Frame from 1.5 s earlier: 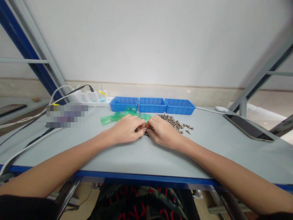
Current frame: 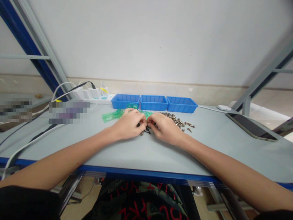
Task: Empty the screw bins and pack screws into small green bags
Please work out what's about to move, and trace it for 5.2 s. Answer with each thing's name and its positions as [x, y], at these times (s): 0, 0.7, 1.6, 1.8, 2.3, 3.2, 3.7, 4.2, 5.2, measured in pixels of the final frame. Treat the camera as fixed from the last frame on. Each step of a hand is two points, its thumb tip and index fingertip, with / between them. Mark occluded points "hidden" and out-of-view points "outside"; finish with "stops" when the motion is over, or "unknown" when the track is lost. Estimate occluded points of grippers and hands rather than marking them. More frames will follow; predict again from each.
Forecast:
left hand: [146, 124]/[143, 125] [147, 124]/[146, 120] stops
right hand: [150, 124]/[149, 125] [150, 122]/[150, 123] [151, 122]/[150, 122] [151, 122]/[151, 122] [151, 121]/[150, 122] [151, 122]/[150, 120] [151, 121]/[150, 121] [151, 120]/[151, 121] [151, 121]/[149, 119]

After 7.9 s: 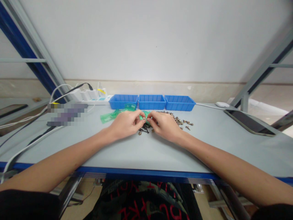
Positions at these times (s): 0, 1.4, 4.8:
small metal screw: [146, 119] [146, 119] [184, 99]
left hand: [144, 121]/[144, 119] [144, 121]/[144, 119] [72, 79]/[72, 77]
right hand: [149, 120]/[149, 121] [149, 120]/[148, 121] [185, 98]/[185, 98]

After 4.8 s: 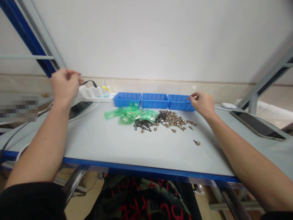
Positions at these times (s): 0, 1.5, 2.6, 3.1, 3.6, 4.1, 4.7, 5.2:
left hand: [78, 75]/[79, 74] [147, 133]/[144, 136] [146, 137]/[151, 134] [146, 137]/[151, 133] [146, 138]/[152, 133] [147, 135]/[150, 135] [147, 135]/[150, 135] [148, 130]/[146, 130]
right hand: [190, 98]/[189, 98] [151, 130]/[149, 133] [153, 130]/[151, 129] [154, 129]/[154, 130] [154, 126]/[155, 129] [153, 125]/[155, 129] [156, 128]/[154, 129] [154, 127]/[154, 128]

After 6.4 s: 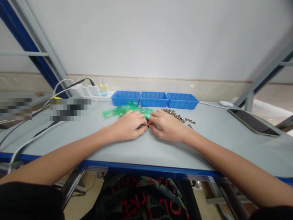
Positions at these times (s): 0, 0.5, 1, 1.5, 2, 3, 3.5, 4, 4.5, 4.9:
small dark screw: [148, 123] [147, 122] [147, 122] [150, 122] [152, 124] [150, 133] [149, 134] [148, 133] stops
left hand: [146, 128]/[145, 129] [145, 122]/[144, 124] [144, 122]/[143, 124] [147, 127]/[145, 128] [152, 128]/[149, 136] [149, 136]/[144, 139] [148, 137]/[142, 140] [145, 136]/[141, 139] stops
right hand: [151, 125]/[152, 128] [149, 125]/[150, 127] [149, 124]/[151, 127] [151, 122]/[154, 126] [156, 125]/[157, 129] [154, 132]/[155, 135] [154, 133]/[155, 136] [152, 134]/[154, 135] [150, 134]/[151, 136] [150, 135]/[151, 137]

